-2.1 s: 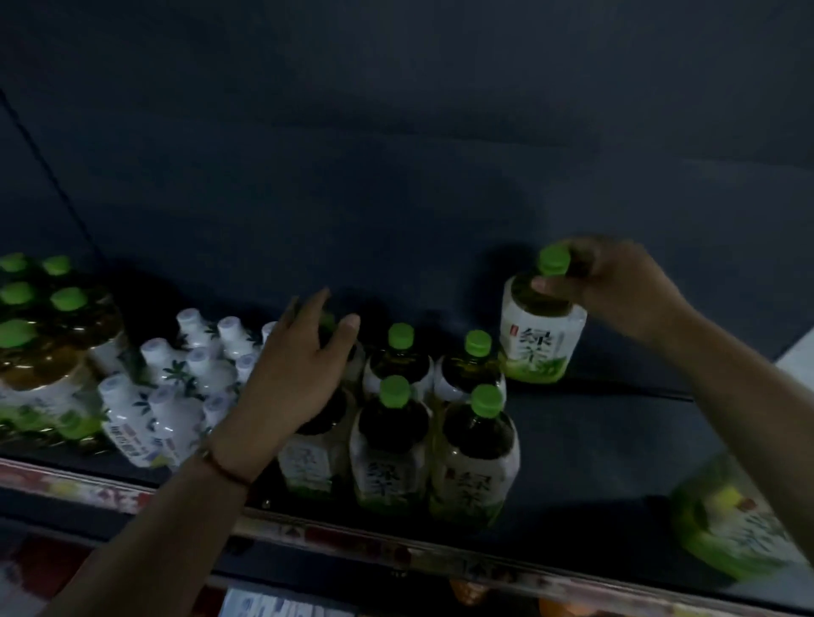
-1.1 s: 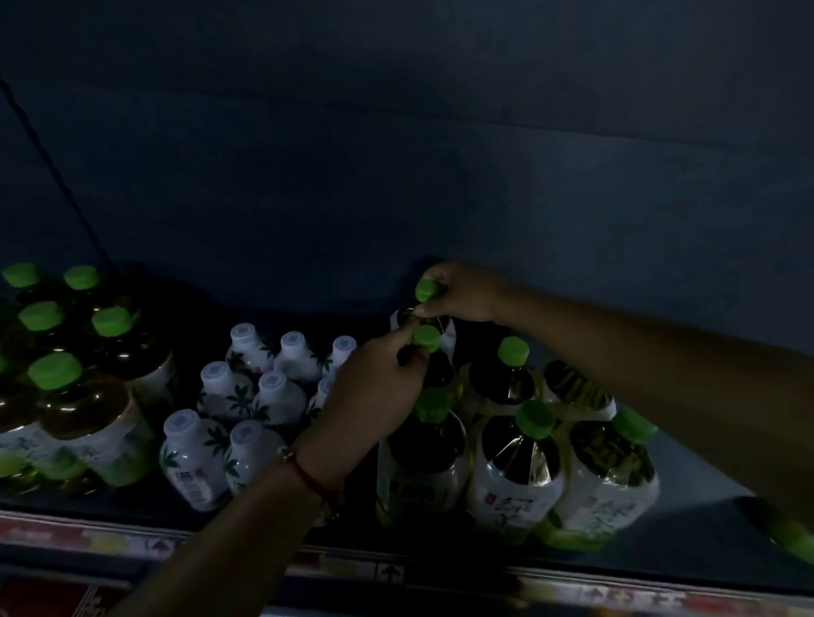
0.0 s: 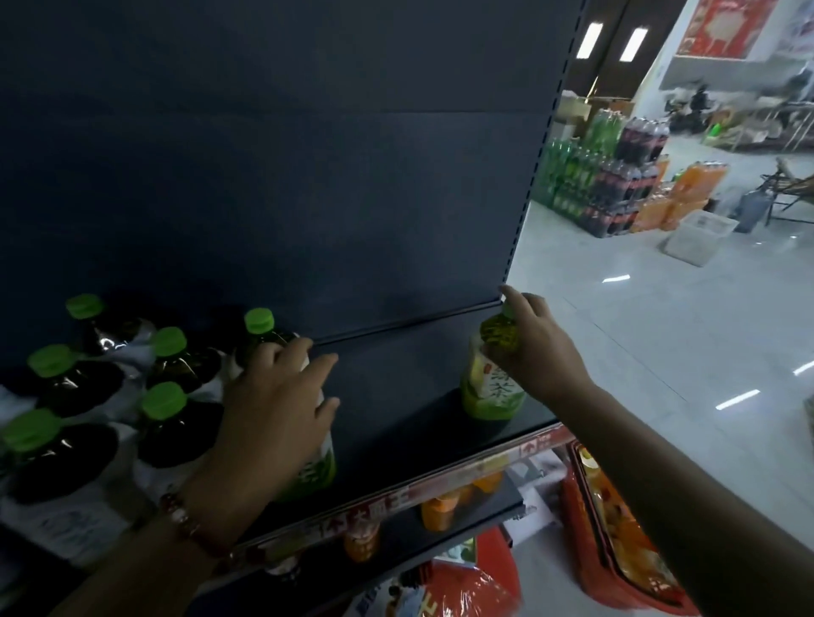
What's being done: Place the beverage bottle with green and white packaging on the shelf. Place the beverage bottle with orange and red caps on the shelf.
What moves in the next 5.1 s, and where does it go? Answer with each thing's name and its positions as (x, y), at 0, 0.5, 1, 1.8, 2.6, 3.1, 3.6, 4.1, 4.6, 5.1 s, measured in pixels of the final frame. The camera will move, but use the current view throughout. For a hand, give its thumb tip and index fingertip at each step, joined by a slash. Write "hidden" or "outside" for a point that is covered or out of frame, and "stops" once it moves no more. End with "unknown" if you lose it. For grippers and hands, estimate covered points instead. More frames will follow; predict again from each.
green tea bottle with green and white label: (496, 370) (435, 366) (275, 307) (181, 322) (181, 322) (181, 322) (181, 322) (181, 322) hidden hidden
left hand: (327, 415)/(321, 370) (333, 394)/(332, 356) (124, 367)/(90, 325) (74, 456)/(63, 400) (81, 293)/(108, 327) (1, 404)/(33, 332) (86, 495)/(49, 392) (136, 588)/(108, 519) (372, 533)/(351, 520) (387, 514)/(358, 493)
right hand: (483, 347)/(501, 285) (422, 324)/(433, 327) (244, 301)/(261, 288) (134, 449)/(105, 376) (127, 452)/(122, 393) (162, 473)/(116, 377) (217, 442)/(192, 335) (302, 535)/(297, 441) (440, 535)/(446, 499) (424, 481)/(437, 465)

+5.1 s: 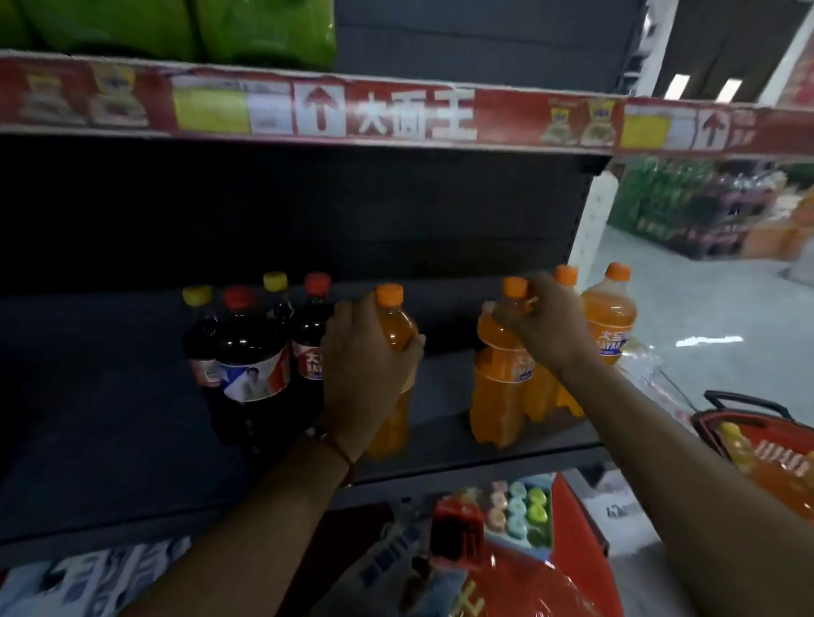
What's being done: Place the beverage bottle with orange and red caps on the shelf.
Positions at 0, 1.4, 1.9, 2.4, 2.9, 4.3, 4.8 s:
orange soda bottle with orange cap: (393, 366) (442, 352) (445, 361) stops
large Dayao cola bottle with red cap: (252, 375) (252, 375) (252, 375) (259, 370) (320, 364) (325, 362) (330, 363)
large Dayao cola bottle with red cap: (313, 354) (313, 354) (313, 354) (326, 356) (393, 359) stops
left hand: (424, 338)/(382, 299) (472, 416)/(432, 375) (447, 406)/(409, 362) (294, 432)/(260, 397) (346, 425)/(311, 377) (348, 422)/(320, 380) (347, 433)/(324, 381)
right hand: (488, 303)/(510, 295) (497, 294)/(505, 275) (480, 295)/(490, 253) (293, 304)/(318, 310) (368, 303)/(385, 286) stops

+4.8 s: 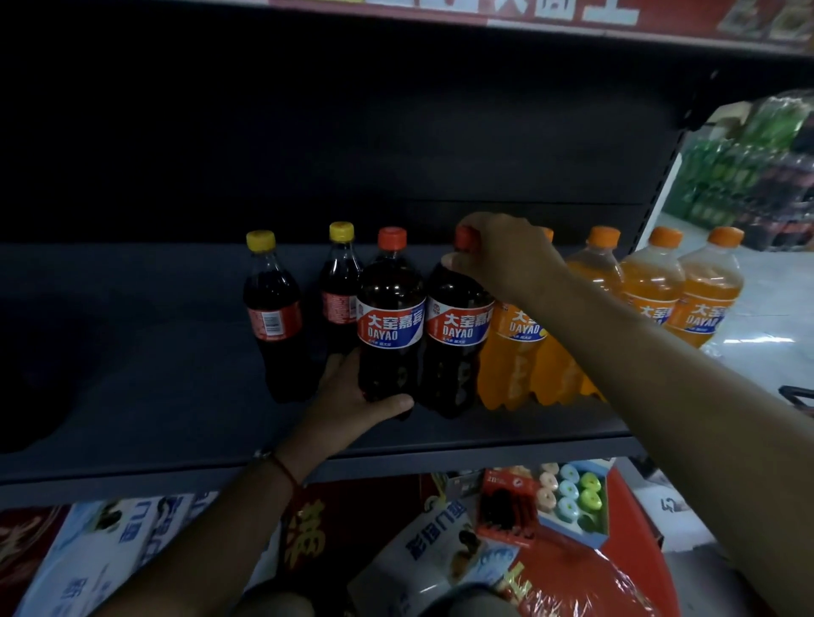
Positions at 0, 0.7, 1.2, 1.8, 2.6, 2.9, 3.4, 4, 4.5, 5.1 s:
small cola bottle with yellow cap: (276, 319) (272, 319) (243, 343) (249, 341) (274, 340) (273, 340) (254, 341) stops
small cola bottle with yellow cap: (340, 303) (339, 305) (317, 334) (324, 335) (324, 342) (325, 340) (296, 340) stops
small cola bottle with yellow cap: outside outside outside outside outside outside outside (20, 350) (162, 351) (194, 352)
small cola bottle with yellow cap: outside outside outside outside outside outside outside outside (95, 349) (144, 348)
left hand: (407, 397)/(382, 343) (300, 343)/(253, 322) (278, 395)/(250, 344) (293, 399)/(269, 353) (286, 399)/(287, 366) (286, 397)/(270, 356) outside outside (107, 411)/(93, 380) (160, 420)/(153, 367)
right hand: (444, 254)/(458, 235) (318, 248)/(291, 210) (277, 258)/(315, 263) (296, 279)/(332, 263) (300, 289)/(333, 271) (304, 288)/(318, 259) outside outside (136, 291)/(119, 270) (170, 295)/(137, 265)

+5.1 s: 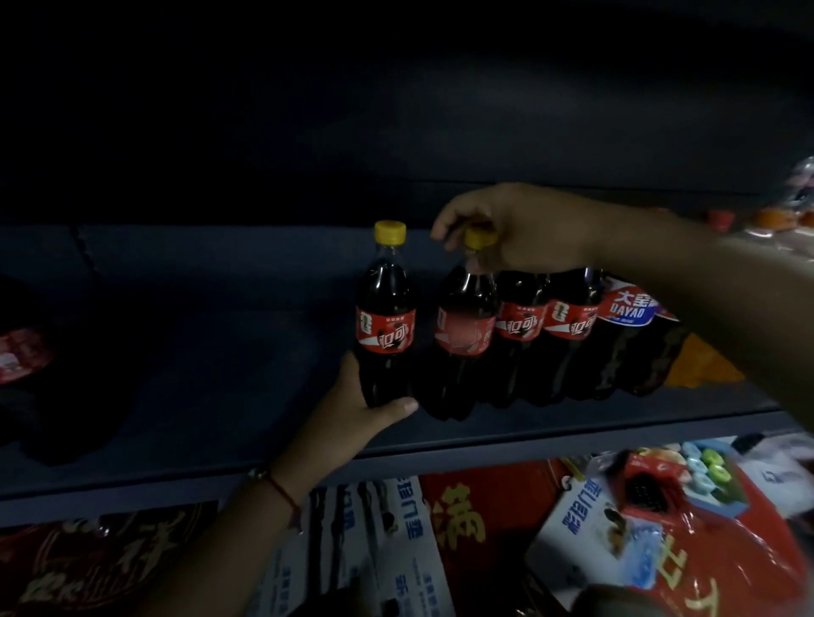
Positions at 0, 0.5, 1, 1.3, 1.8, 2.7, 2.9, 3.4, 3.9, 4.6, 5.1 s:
small cola bottle with yellow cap: (385, 328) (409, 327) stops
small cola bottle with yellow cap: (22, 355) (22, 355) (22, 355) (22, 355) outside (338, 337) (359, 336) (359, 333) stops
small cola bottle with yellow cap: outside outside outside outside outside (242, 336) (293, 335) stops
left hand: (413, 399)/(383, 348) (432, 393)/(409, 348) (431, 392)/(400, 341) (406, 376)/(366, 321) outside (258, 384)/(225, 335) (307, 391)/(273, 332) (317, 406)/(279, 360) (301, 336)/(225, 213) (359, 312)/(365, 168) (364, 313)/(373, 198)
right hand: (469, 270)/(435, 240) (477, 266)/(442, 235) (480, 265)/(460, 234) (464, 261)/(444, 204) outside (314, 302)/(304, 242) (341, 299)/(322, 235) (338, 277)/(328, 227) (331, 297)/(305, 215) (422, 304)/(395, 204) (417, 302)/(400, 202)

